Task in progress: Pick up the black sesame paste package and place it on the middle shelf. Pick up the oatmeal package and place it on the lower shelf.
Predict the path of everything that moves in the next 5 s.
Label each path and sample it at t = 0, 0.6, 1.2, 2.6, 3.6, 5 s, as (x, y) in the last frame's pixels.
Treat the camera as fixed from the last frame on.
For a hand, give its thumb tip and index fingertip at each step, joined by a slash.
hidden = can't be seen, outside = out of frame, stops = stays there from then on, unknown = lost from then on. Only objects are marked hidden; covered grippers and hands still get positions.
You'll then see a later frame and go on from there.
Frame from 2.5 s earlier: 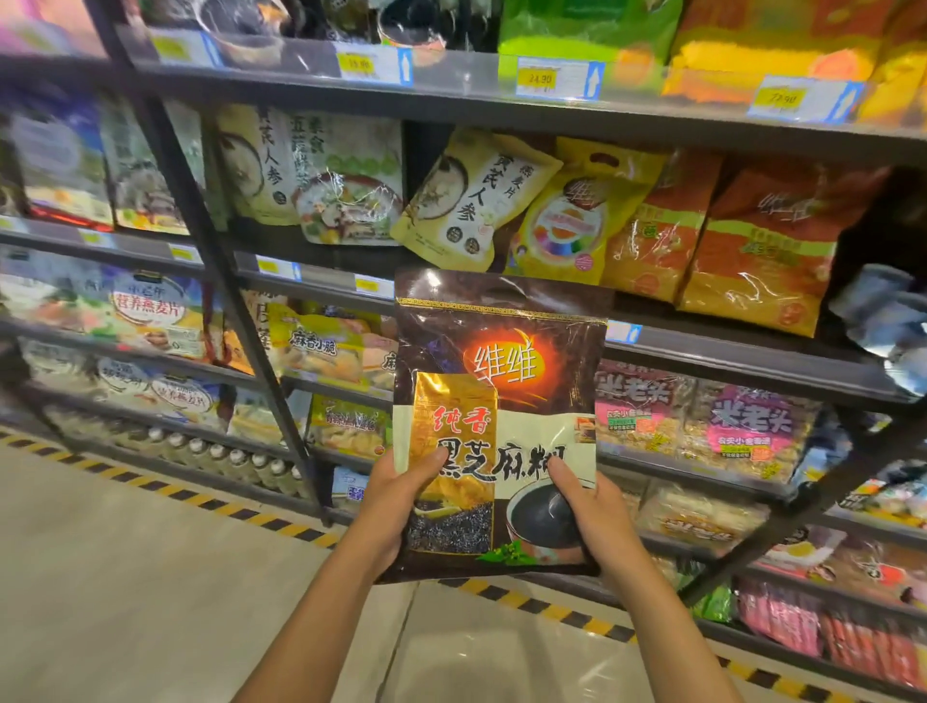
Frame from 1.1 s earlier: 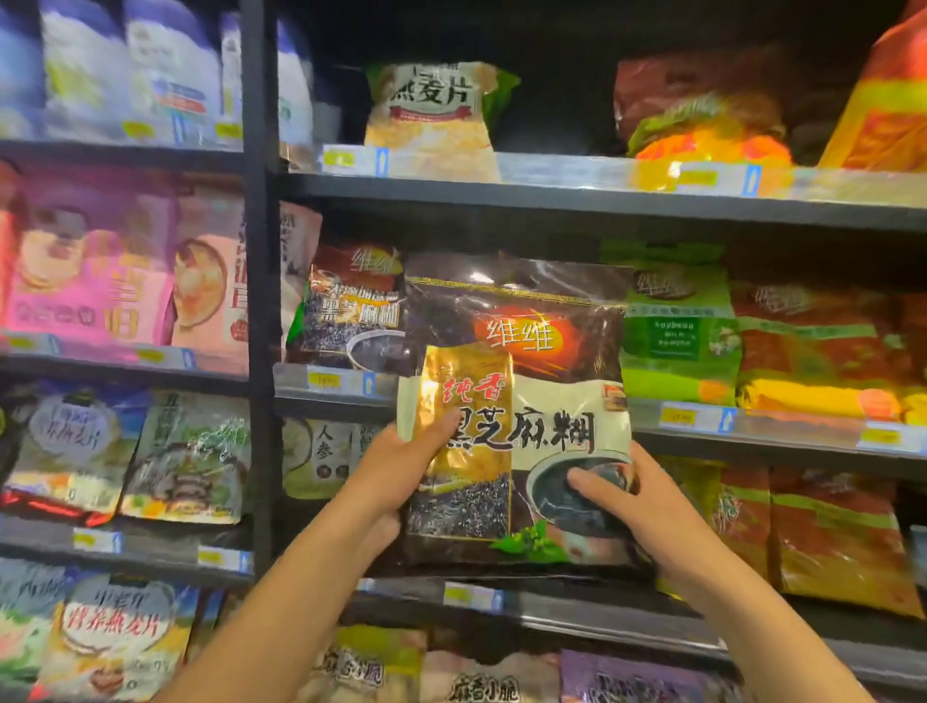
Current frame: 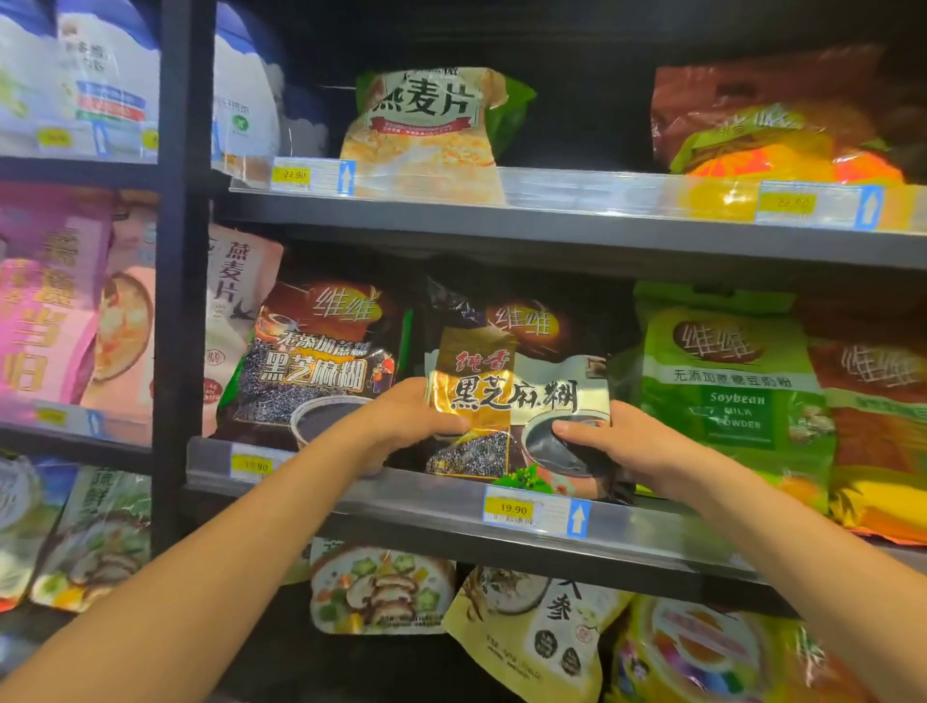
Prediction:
left hand: (472, 426)/(467, 417) (467, 475)/(441, 395) (478, 458)/(440, 398) (493, 451)/(452, 417) (431, 593)/(424, 507) (508, 645)/(462, 577)
right hand: (551, 429)/(549, 425) (544, 488)/(554, 459) (542, 467)/(555, 453) (536, 455)/(566, 443) (616, 570)/(633, 501) (572, 673)/(593, 664)

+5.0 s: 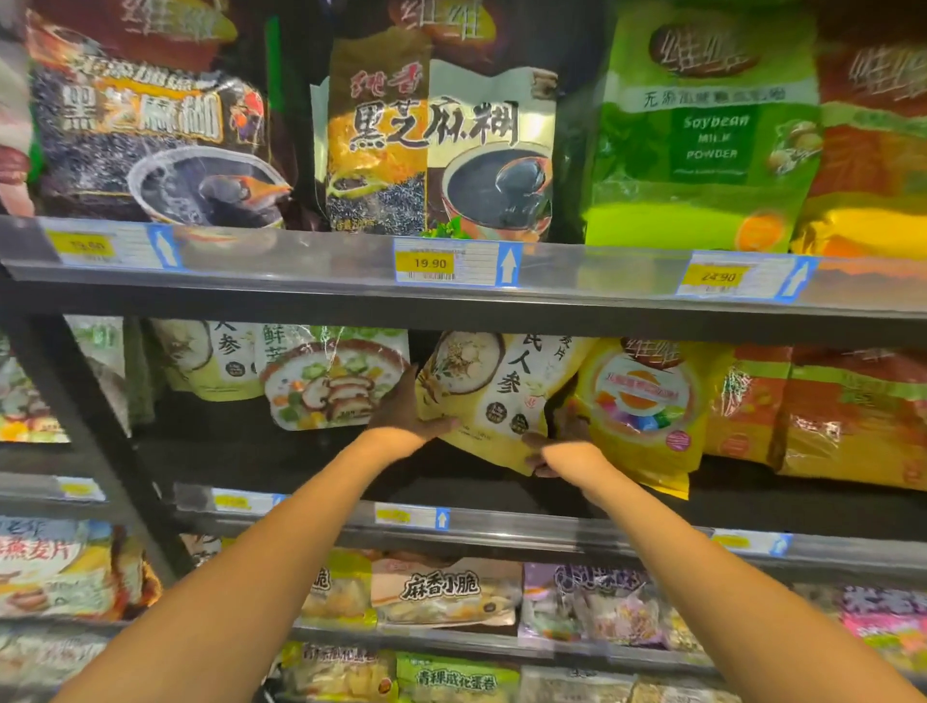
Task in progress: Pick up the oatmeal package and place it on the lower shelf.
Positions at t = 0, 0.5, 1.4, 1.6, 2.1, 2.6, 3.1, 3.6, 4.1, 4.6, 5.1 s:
yellow ginseng oatmeal bag: (495, 388) (495, 395) (485, 410) (483, 405) (481, 438) (390, 580) outside outside outside outside outside
left hand: (458, 416)/(412, 368) (441, 406)/(418, 381) (454, 455)/(429, 431) (458, 435)/(431, 409) (443, 447)/(437, 442) (321, 614)/(329, 562) outside outside outside outside outside
right hand: (519, 432)/(540, 425) (514, 431)/(530, 413) (530, 451)/(538, 425) (532, 426)/(541, 407) (539, 440)/(540, 451) (450, 632)/(468, 569) outside outside outside outside outside

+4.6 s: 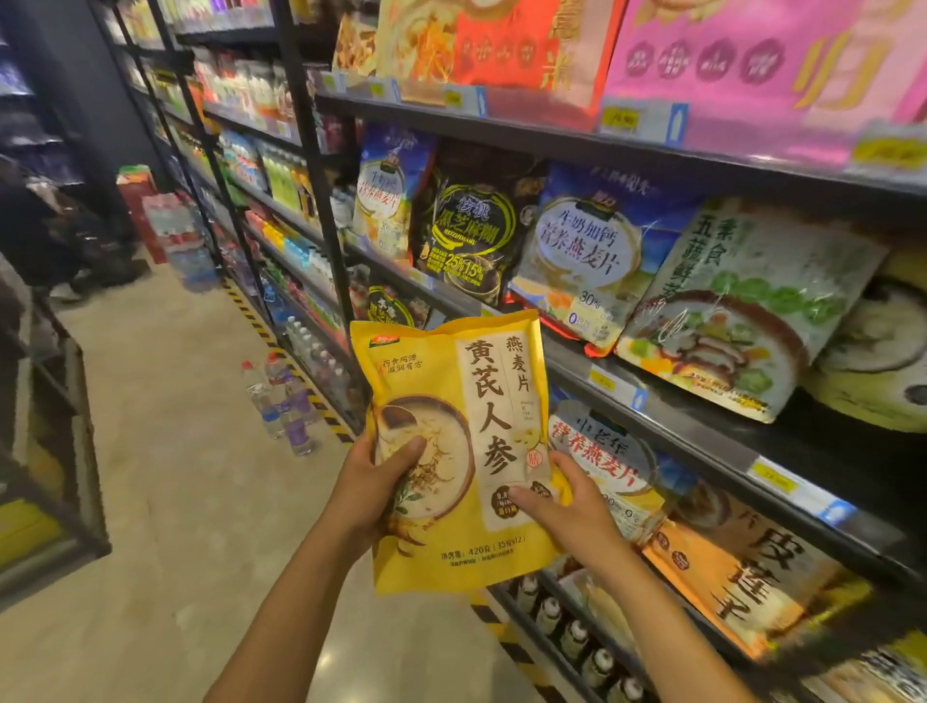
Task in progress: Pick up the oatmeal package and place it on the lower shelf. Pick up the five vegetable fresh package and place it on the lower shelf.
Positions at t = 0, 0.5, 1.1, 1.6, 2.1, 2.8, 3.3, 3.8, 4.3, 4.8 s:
yellow ginseng oatmeal bag: (461, 452) (593, 389) (801, 382) (864, 385) (921, 399) (912, 381) (918, 375) stops
left hand: (426, 438)/(420, 421) (566, 362)/(569, 350) (791, 322)/(751, 328) (840, 359)/(780, 355) (890, 368)/(865, 328) (791, 392)/(751, 393) (771, 392)/(738, 389) (747, 400)/(747, 363) (659, 474)/(683, 408) (679, 597)/(720, 515)
right hand: (513, 486)/(530, 450) (618, 443)/(652, 428) (845, 434)/(899, 425) (858, 418)/outside (816, 444)/outside (811, 422)/outside (817, 409)/outside (821, 420)/(918, 438) (703, 500)/(787, 466) (749, 672)/(884, 661)

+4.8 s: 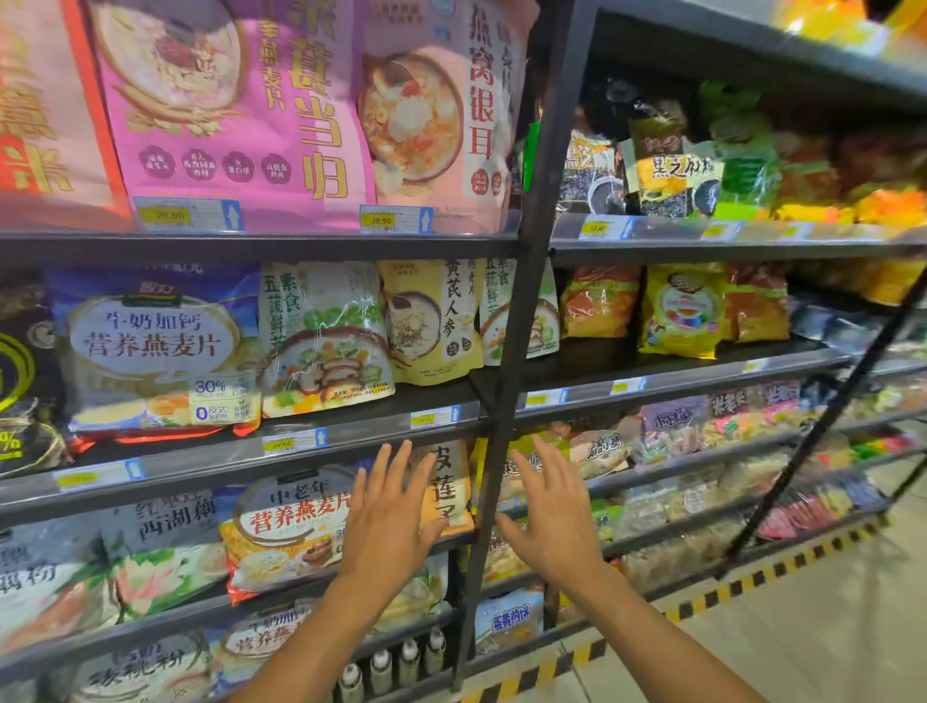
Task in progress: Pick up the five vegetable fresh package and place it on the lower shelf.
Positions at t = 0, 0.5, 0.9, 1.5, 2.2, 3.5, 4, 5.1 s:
white and green five vegetable bag: (519, 307) (519, 307) (519, 307) (519, 307) (516, 319) (576, 330) (587, 321) (682, 413)
left hand: (449, 520)/(430, 457) (608, 509)/(585, 447) (648, 468)/(625, 413) (589, 372)/(558, 337) (528, 356)/(488, 333) (568, 359)/(533, 341) (558, 335)/(545, 323) (654, 409)/(641, 406)
right hand: (498, 515)/(519, 454) (659, 505)/(674, 452) (688, 461)/(697, 419) (619, 378)/(627, 349) (557, 341)/(555, 331) (619, 370)/(614, 363) (634, 348)/(636, 352) (726, 452)/(734, 441)

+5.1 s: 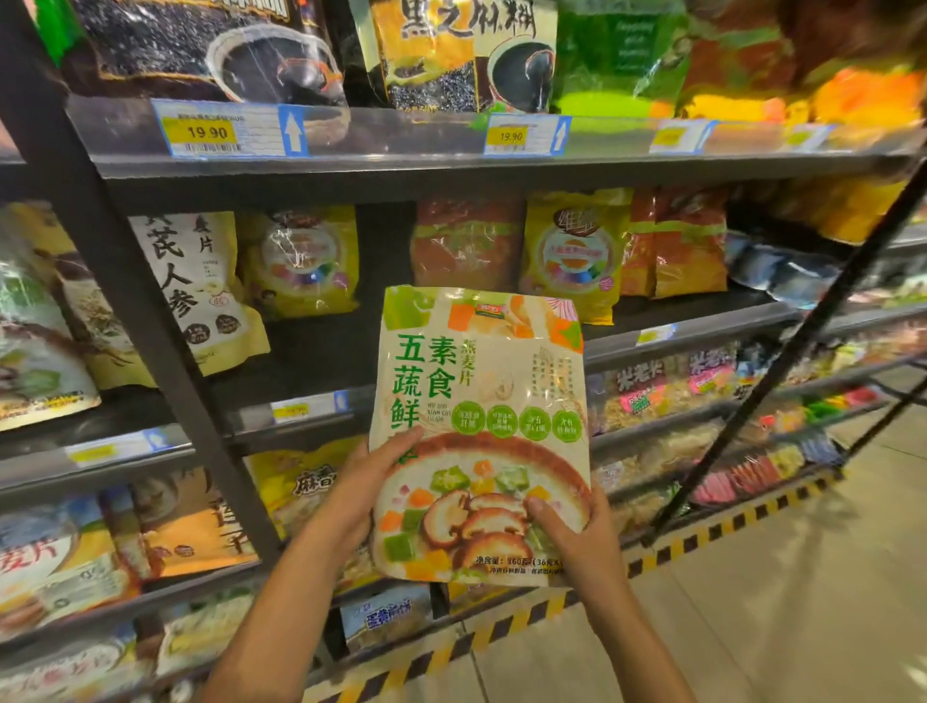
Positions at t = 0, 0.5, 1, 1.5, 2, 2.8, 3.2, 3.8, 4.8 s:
white and green five vegetable bag: (482, 435) (480, 558) (337, 640) (54, 697) outside outside (2, 367) (22, 378) (45, 379)
left hand: (423, 437)/(426, 424) (408, 585)/(405, 558) outside/(232, 687) outside outside outside outside outside outside
right hand: (529, 501)/(562, 473) (546, 657)/(577, 599) outside/(454, 656) outside/(190, 685) outside outside outside/(25, 360) outside/(34, 377) outside/(61, 393)

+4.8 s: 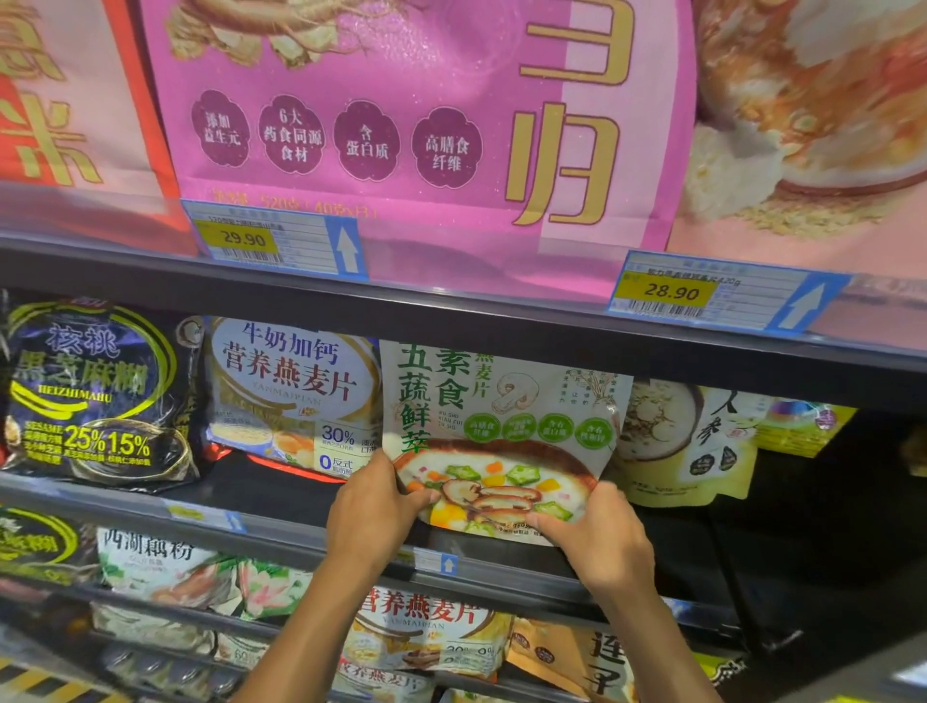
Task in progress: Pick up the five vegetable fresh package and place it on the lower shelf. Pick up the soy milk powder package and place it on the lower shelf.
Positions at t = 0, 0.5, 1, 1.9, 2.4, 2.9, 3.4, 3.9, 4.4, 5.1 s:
white and green five vegetable bag: (503, 438) (507, 438) (507, 417) stops
left hand: (437, 488)/(401, 476) (434, 510)/(403, 471) (390, 589)/(337, 498) outside outside outside outside outside outside outside
right hand: (529, 514)/(583, 504) (530, 529)/(593, 505) (549, 605)/(625, 537) outside unknown

